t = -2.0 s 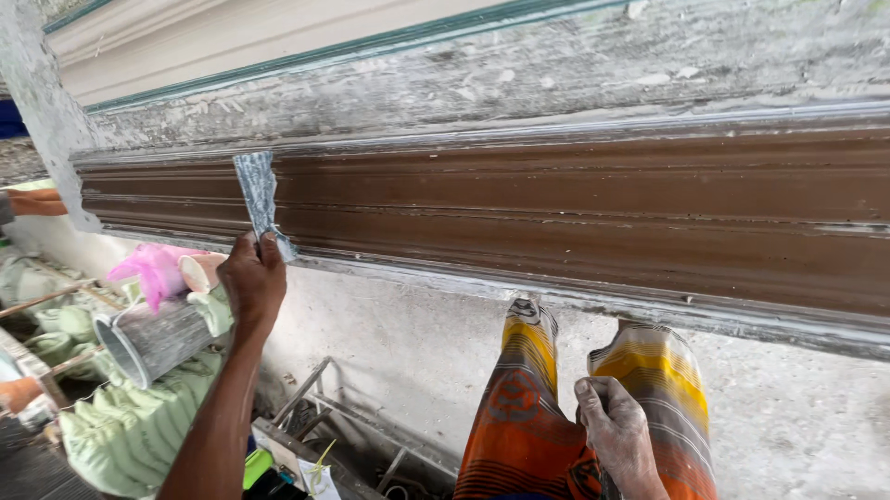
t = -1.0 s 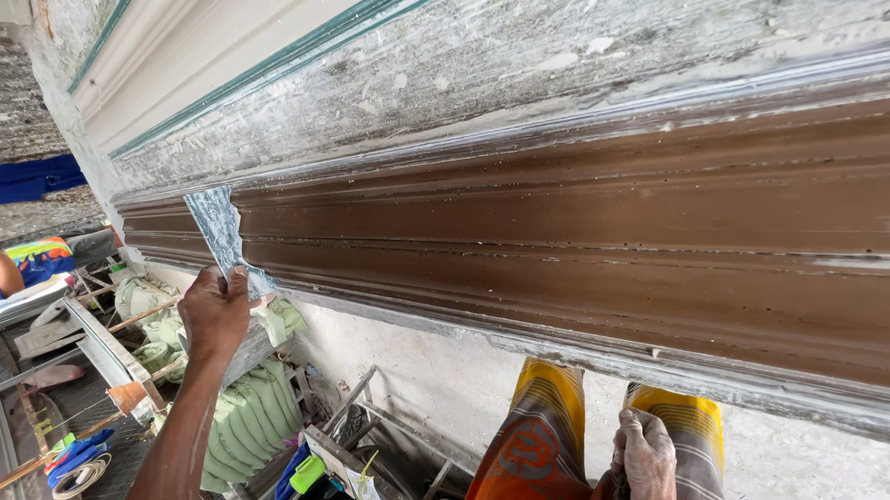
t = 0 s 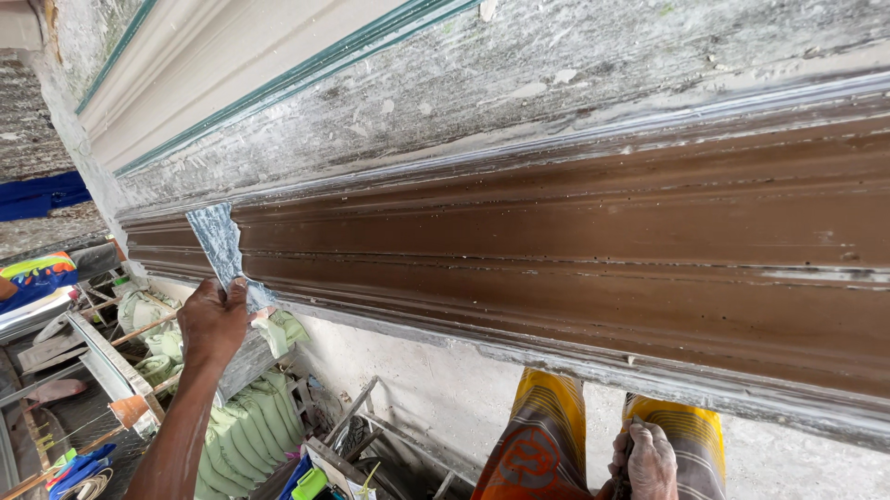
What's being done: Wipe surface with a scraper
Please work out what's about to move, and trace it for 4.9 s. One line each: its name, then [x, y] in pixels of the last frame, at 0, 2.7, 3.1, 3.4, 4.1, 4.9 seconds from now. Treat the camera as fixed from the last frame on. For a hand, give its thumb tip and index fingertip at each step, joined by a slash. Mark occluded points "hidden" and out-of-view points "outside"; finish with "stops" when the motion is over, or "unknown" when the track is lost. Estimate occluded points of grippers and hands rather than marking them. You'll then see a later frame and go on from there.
gray contoured scraper: [227, 256] [231, 248] outside hidden hidden hidden
left hand: [241, 290]/[235, 318] [225, 265]/[244, 268] outside unknown
right hand: [639, 435]/[628, 434] [605, 451]/[591, 442] outside unknown

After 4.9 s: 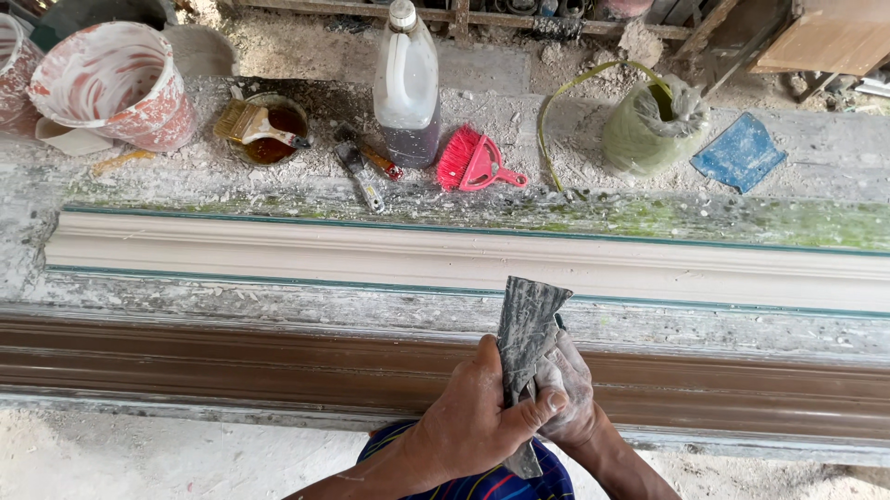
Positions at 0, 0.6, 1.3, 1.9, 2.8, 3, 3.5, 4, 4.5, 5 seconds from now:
gray contoured scraper: [523, 367] [514, 361] [508, 370] [505, 366] [522, 380] [529, 382] [528, 385] [523, 386] [509, 391] [520, 380]
small dark metal blade: [559, 324] [558, 328] hidden hidden [540, 404] [542, 401] [538, 404] [529, 411] [534, 403] [540, 394]
left hand: [557, 405]/[515, 380] [547, 392]/[518, 366] [540, 400]/[517, 382] [543, 406]/[503, 383] [523, 354]/[538, 370] [534, 353]/[562, 337] [536, 352]/[535, 379] [536, 356]/[535, 387] [526, 360]/[505, 395] [527, 350]/[523, 378]
right hand: [531, 398]/[509, 366] [519, 379]/[514, 359] [518, 381]/[505, 371] [535, 404]/[499, 356] [569, 387]/[543, 392] [564, 381]/[548, 392] [561, 388]/[540, 388] [551, 403]/[536, 405] [537, 408]/[524, 405] [565, 382]/[550, 381]

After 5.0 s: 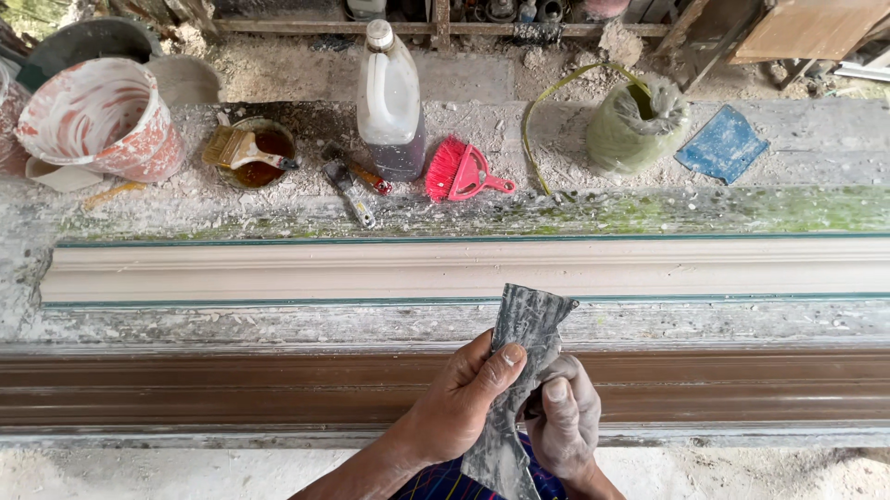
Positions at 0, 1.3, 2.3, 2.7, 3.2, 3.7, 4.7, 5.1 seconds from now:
gray contoured scraper: [512, 392] [518, 398] [515, 391] [514, 392] [445, 400] [334, 376] [279, 385] [276, 389]
small dark metal blade: [534, 403] [530, 419] hidden hidden [497, 383] [504, 401] hidden hidden
left hand: [517, 361]/[514, 389] [525, 367]/[552, 373] [517, 361]/[527, 378] [516, 358]/[545, 348] [439, 372]/[461, 344] [336, 374]/[328, 374] [282, 383]/[266, 394] [280, 388]/[263, 403]
right hand: [558, 390]/[544, 389] [553, 407]/[537, 406] [551, 413]/[541, 387] [523, 401]/[538, 381] [526, 367]/[496, 369] [495, 375]/[488, 370] [456, 473]/[447, 477] [461, 468]/[451, 474]

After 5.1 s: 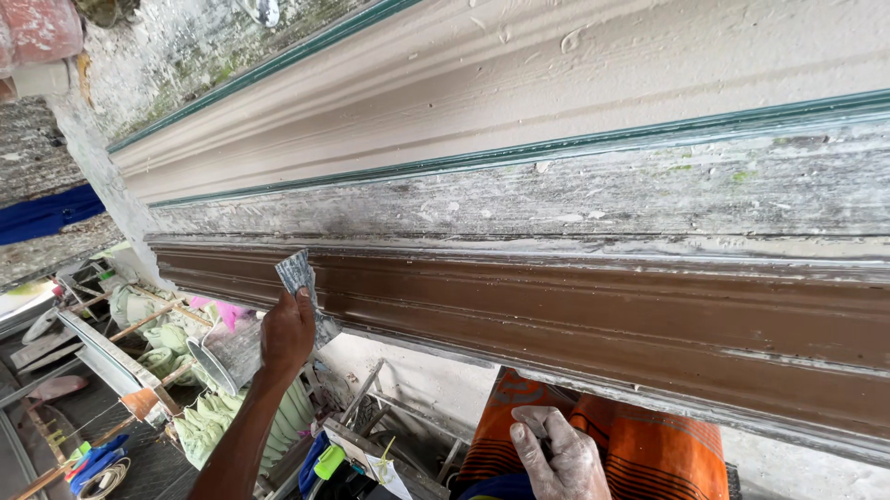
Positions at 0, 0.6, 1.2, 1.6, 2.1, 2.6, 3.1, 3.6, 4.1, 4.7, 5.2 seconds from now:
gray contoured scraper: [307, 296] [309, 295] [315, 300] [314, 300] [311, 299] [309, 300] [309, 301] [309, 302] [310, 299] outside outside
small dark metal blade: hidden [530, 449] [503, 402] [532, 420] [538, 436] [540, 437] [543, 438] [544, 443] [504, 411] outside outside
left hand: [305, 300]/[302, 311] [308, 300]/[305, 315] [313, 299]/[308, 299] [309, 300]/[304, 312] [307, 302]/[299, 316] [306, 303]/[301, 315] [306, 304]/[301, 315] [305, 305]/[300, 308] [308, 301]/[302, 304] [317, 485]/[386, 426] outside
right hand: [520, 436]/[517, 423] [508, 442]/[506, 431] [495, 413]/[502, 412] [513, 384]/[520, 400] [519, 381]/[522, 411] [520, 384]/[523, 411] [528, 395]/[524, 410] [530, 399]/[523, 412] [503, 426]/[507, 420] outside outside

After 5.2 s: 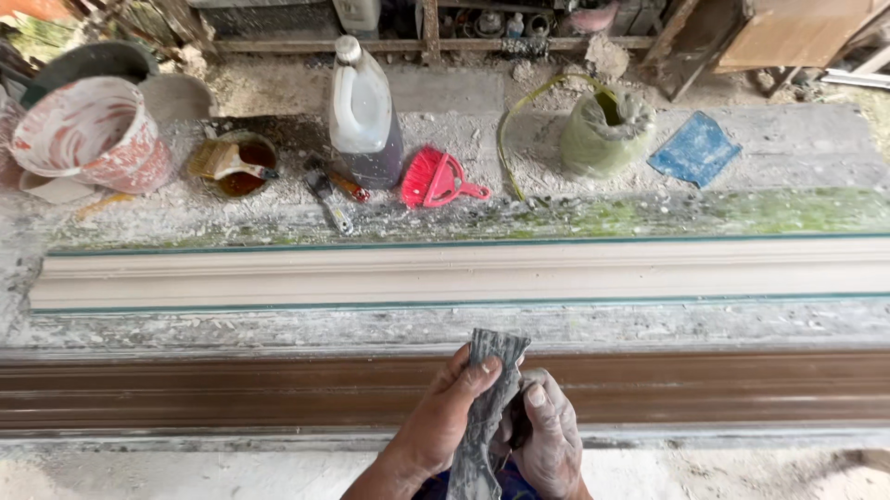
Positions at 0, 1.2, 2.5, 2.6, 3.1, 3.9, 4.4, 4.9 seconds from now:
gray contoured scraper: [484, 414] [467, 430] [460, 416] [460, 416] [465, 416] [457, 411] [453, 401] [454, 388]
small dark metal blade: [517, 414] [501, 435] [492, 427] [493, 428] [494, 428] [493, 409] [492, 397] [501, 402]
left hand: [495, 371]/[514, 367] [495, 386]/[524, 381] [481, 370]/[494, 371] [482, 369]/[503, 367] [488, 369]/[509, 366] [479, 364]/[482, 376] [473, 347]/[494, 360] [462, 347]/[478, 352]
right hand: [536, 397]/[509, 401] [515, 425]/[505, 431] [513, 416]/[499, 405] [511, 416]/[496, 396] [517, 413]/[496, 408] [474, 414]/[465, 432] [510, 425]/[495, 400] [474, 393]/[476, 403]

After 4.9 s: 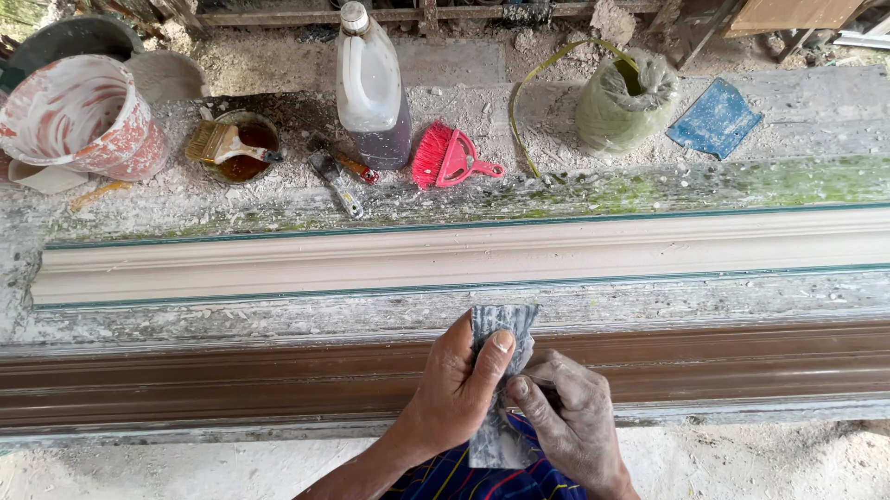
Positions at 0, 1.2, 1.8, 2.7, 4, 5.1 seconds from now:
gray contoured scraper: [499, 386] [508, 408] [508, 415] [498, 416] [506, 411] [498, 416]
small dark metal blade: [545, 397] [556, 385] [550, 413] [538, 409] [546, 386] [537, 413]
left hand: [507, 344]/[520, 347] [526, 357]/[538, 363] [532, 374]/[534, 385] [526, 377]/[525, 392] [522, 365]/[547, 357] [520, 375]/[543, 371]
right hand: [517, 390]/[517, 398] [547, 391]/[547, 367] [569, 395]/[551, 393] [554, 407]/[540, 416] [541, 394]/[546, 371] [551, 393]/[535, 402]

